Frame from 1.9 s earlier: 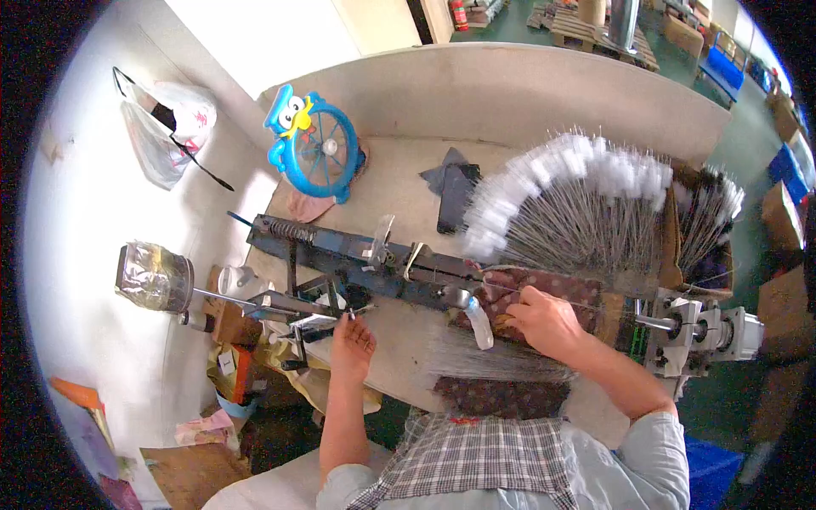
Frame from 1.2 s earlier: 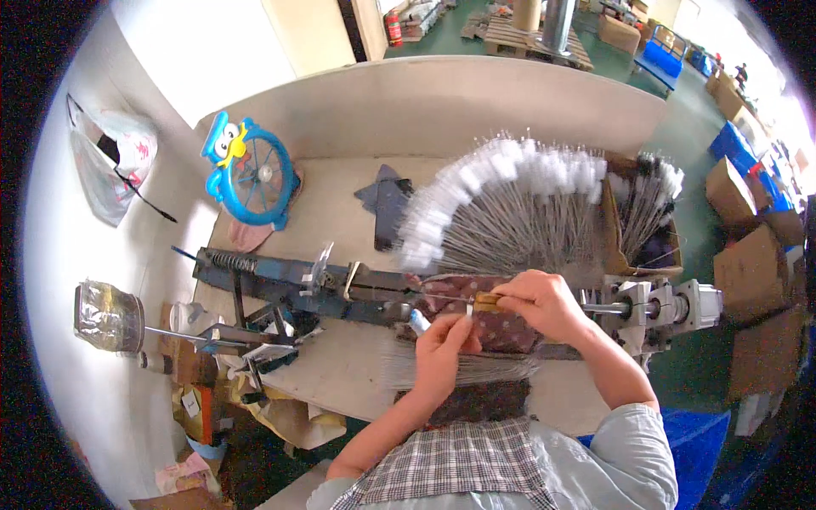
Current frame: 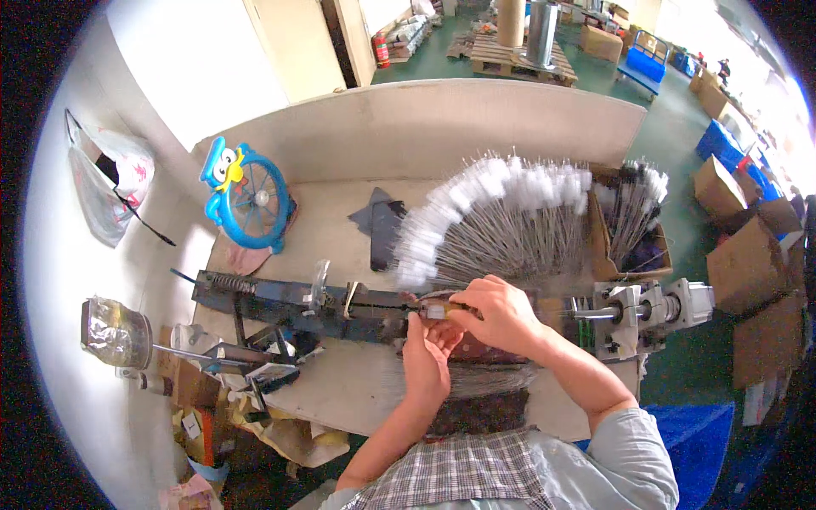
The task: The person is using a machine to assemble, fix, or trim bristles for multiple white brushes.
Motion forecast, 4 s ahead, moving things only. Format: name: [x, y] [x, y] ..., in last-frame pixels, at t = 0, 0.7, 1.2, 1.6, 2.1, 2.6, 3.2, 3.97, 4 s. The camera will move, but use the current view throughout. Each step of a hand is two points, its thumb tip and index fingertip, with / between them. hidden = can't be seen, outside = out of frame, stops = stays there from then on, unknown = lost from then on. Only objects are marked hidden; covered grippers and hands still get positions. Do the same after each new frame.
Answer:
left hand: [415, 314]/[446, 313] [434, 317]/[435, 320] [426, 321]/[436, 326] [437, 318]/[438, 312] [430, 318]/[432, 327] [439, 319]/[438, 316] [402, 324]/[435, 312] [233, 398]/[245, 396] [229, 398]/[242, 396]
right hand: [453, 318]/[455, 309] [463, 326]/[457, 310] [452, 328]/[447, 308] [455, 327]/[448, 309] [454, 325]/[447, 310] [459, 325]/[455, 309] [485, 331]/[484, 323] [492, 382]/[495, 375] [487, 386]/[490, 378]

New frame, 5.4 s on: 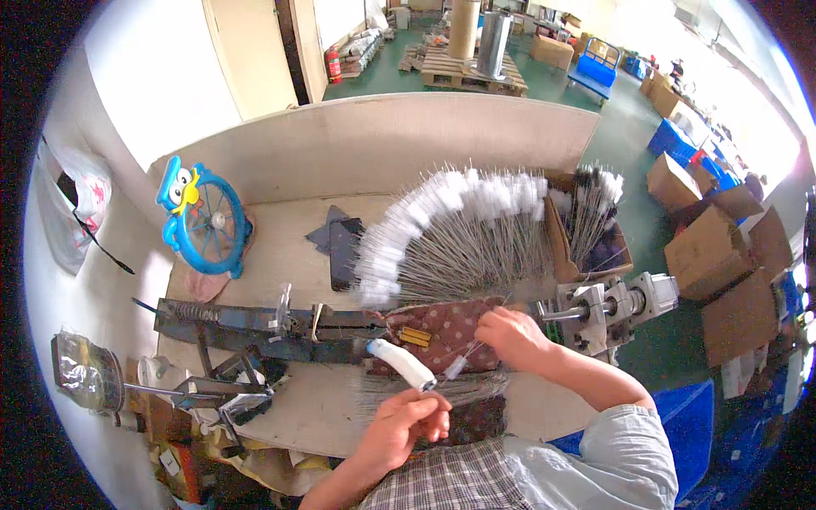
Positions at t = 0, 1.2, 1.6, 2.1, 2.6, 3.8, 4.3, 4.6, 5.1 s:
small yellow comb tool: [414, 337] [414, 337] [414, 337] [414, 337] [414, 337] [414, 337] [414, 337] [419, 342] [425, 349]
white clamp lever handle: [403, 365] [342, 365] [342, 365] [342, 365] [342, 365] [409, 368] [396, 364] [389, 364] [390, 366]
wire brush stem: [474, 348] [476, 345] [466, 365] [472, 298] [441, 269] hidden hidden hidden hidden
wire brush stem: hidden hidden hidden [482, 371] [478, 308] [454, 321] stops
white bristle tuft: [455, 367] hidden hidden [395, 319] hidden hidden hidden hidden hidden
left hand: [429, 402]/[446, 407] [490, 341]/[478, 334] [478, 367]/[473, 360] [465, 293]/[468, 289] [442, 268]/[437, 269] [399, 359]/[397, 373] [408, 359]/[398, 356] [388, 374]/[373, 369] [273, 424]/[279, 421]
right hand: [491, 344]/[485, 339] [493, 384]/[490, 378] [494, 398]/[495, 394] [508, 377]/[506, 373] [523, 307]/[523, 303] [393, 331]/[395, 327] [439, 365]/[433, 363] [420, 350]/[413, 344] [430, 353]/[430, 341]

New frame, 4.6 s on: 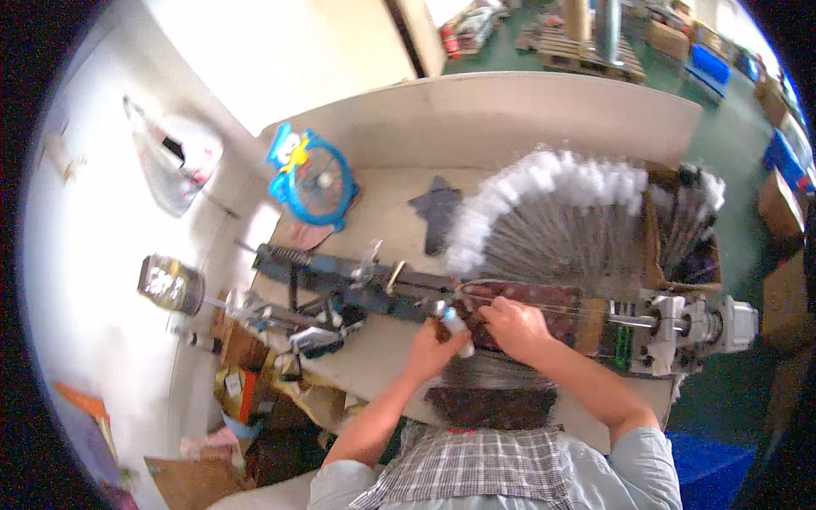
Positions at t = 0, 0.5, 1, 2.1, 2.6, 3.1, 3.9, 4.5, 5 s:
small yellow comb tool: [490, 316] [498, 324] [502, 321] [528, 303] [535, 316] [482, 296] hidden hidden hidden
white bristle tuft: hidden hidden hidden [509, 305] [517, 299] [479, 297] [470, 296] [475, 296] [479, 296]
left hand: [459, 341]/[447, 333] [341, 364]/[349, 363] [340, 357]/[350, 355] [503, 313]/[512, 313] [514, 308]/[519, 307] [475, 306]/[482, 311] [463, 303]/[466, 309] [473, 302]/[475, 303] [471, 302]/[473, 307]
right hand: [494, 325]/[488, 317] [502, 330]/[505, 318] [507, 324]/[512, 315] [543, 306]/[541, 291] [551, 316]/[546, 304] [491, 300]/[493, 290] [483, 312]/[478, 293] [488, 315]/[480, 296] [487, 311]/[487, 288]

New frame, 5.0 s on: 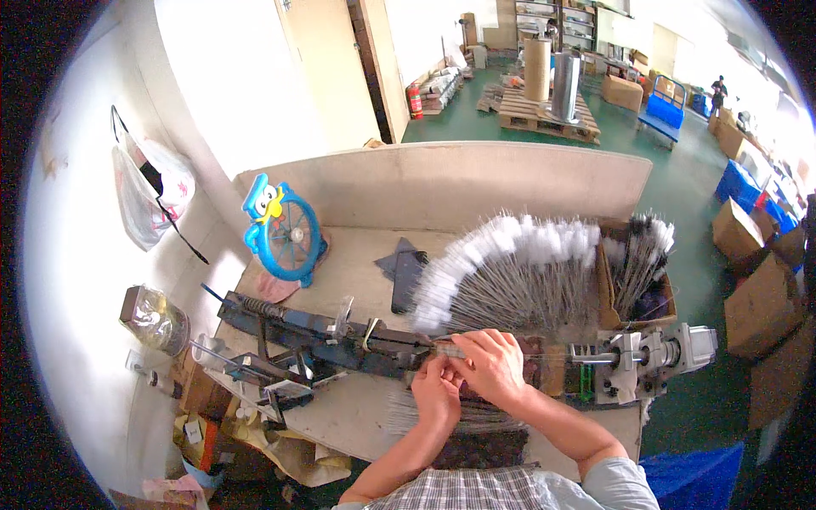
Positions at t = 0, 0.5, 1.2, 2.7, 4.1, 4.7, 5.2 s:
wire brush stem: [494, 353] [494, 353] [494, 353] [494, 353] [490, 345] [584, 344] [514, 345]
wire brush stem: hidden hidden hidden hidden hidden [540, 359] [476, 372]
left hand: [442, 354]/[444, 359] [435, 356]/[439, 359] [446, 357]/[447, 356] [313, 405]/[319, 402] [398, 375]/[419, 386] [520, 354]/[532, 356] [480, 366]/[488, 377]
right hand: [457, 361]/[457, 341] [454, 362]/[449, 347] [465, 365]/[463, 349] [504, 419]/[504, 412] [514, 334]/[510, 331] [574, 358]/[573, 352] [501, 372]/[500, 365]

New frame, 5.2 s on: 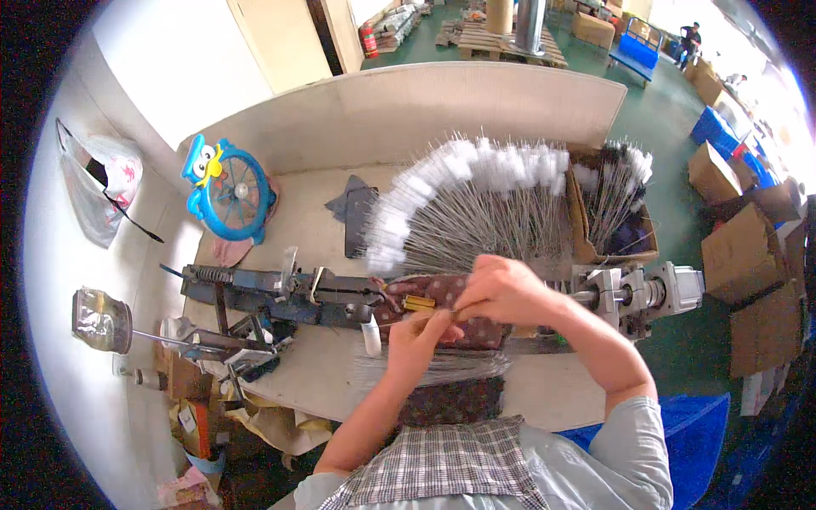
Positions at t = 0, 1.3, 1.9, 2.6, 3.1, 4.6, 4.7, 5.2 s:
small yellow comb tool: [420, 303] [420, 303] [420, 303] [420, 303] [429, 310] [459, 295] [469, 300] [421, 284]
white clamp lever handle: [371, 335] [389, 329] [396, 331] stops
wire brush stem: [478, 287] [437, 275] [443, 242] hidden hidden hidden hidden hidden
wire brush stem: [440, 319] [459, 298] stops
white bristle tuft: hidden hidden hidden hidden hidden [439, 296] [448, 297] [406, 296]
left hand: [444, 312]/[454, 323] [410, 333]/[400, 333] [338, 351]/[336, 347] [315, 359]/[316, 357] [287, 383]/[295, 380] [430, 310]/[438, 310] [444, 306]/[452, 306] [404, 304]/[413, 304]
right hand: [467, 317]/[466, 309] [444, 278]/[439, 272] [444, 242]/[441, 238] [433, 262]/[430, 259] [433, 318]/[440, 302] [474, 300]/[471, 284] [482, 301]/[477, 286] [439, 289]/[440, 280]

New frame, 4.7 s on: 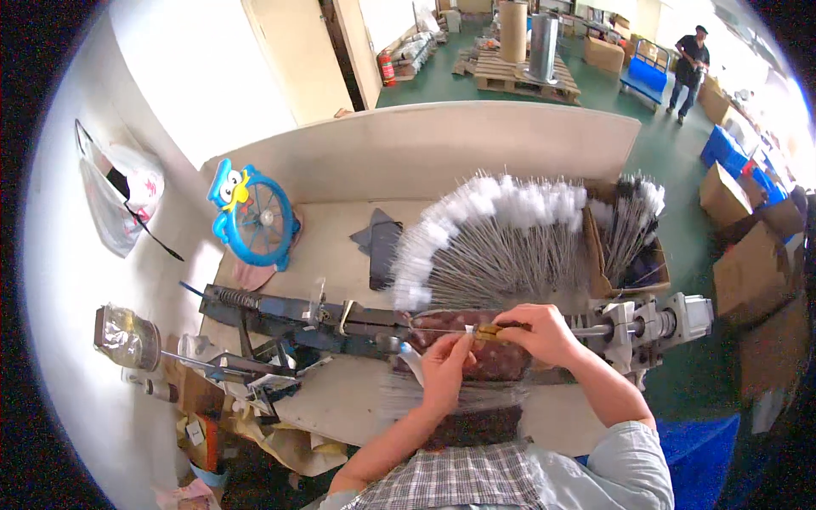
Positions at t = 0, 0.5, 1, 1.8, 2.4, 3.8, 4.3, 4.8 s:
small yellow comb tool: [491, 333] [447, 318] [444, 331] hidden hidden [453, 336] stops
white bristle tuft: [469, 329] [429, 328] [430, 329] [428, 327] [432, 326] [440, 329] stops
left hand: [467, 338]/[474, 338] [429, 335]/[437, 336] [417, 330]/[445, 335] [433, 335]/[429, 328] [427, 336]/[431, 331] [396, 368]/[406, 356] [238, 401]/[234, 399] [387, 374]/[392, 369]
right hand: [503, 334]/[499, 320] [464, 323]/[464, 314] [446, 329]/[446, 320] [454, 339]/[446, 325] [456, 342]/[449, 326] [509, 392]/[507, 387] [514, 385]/[513, 380] [519, 388]/[514, 380]

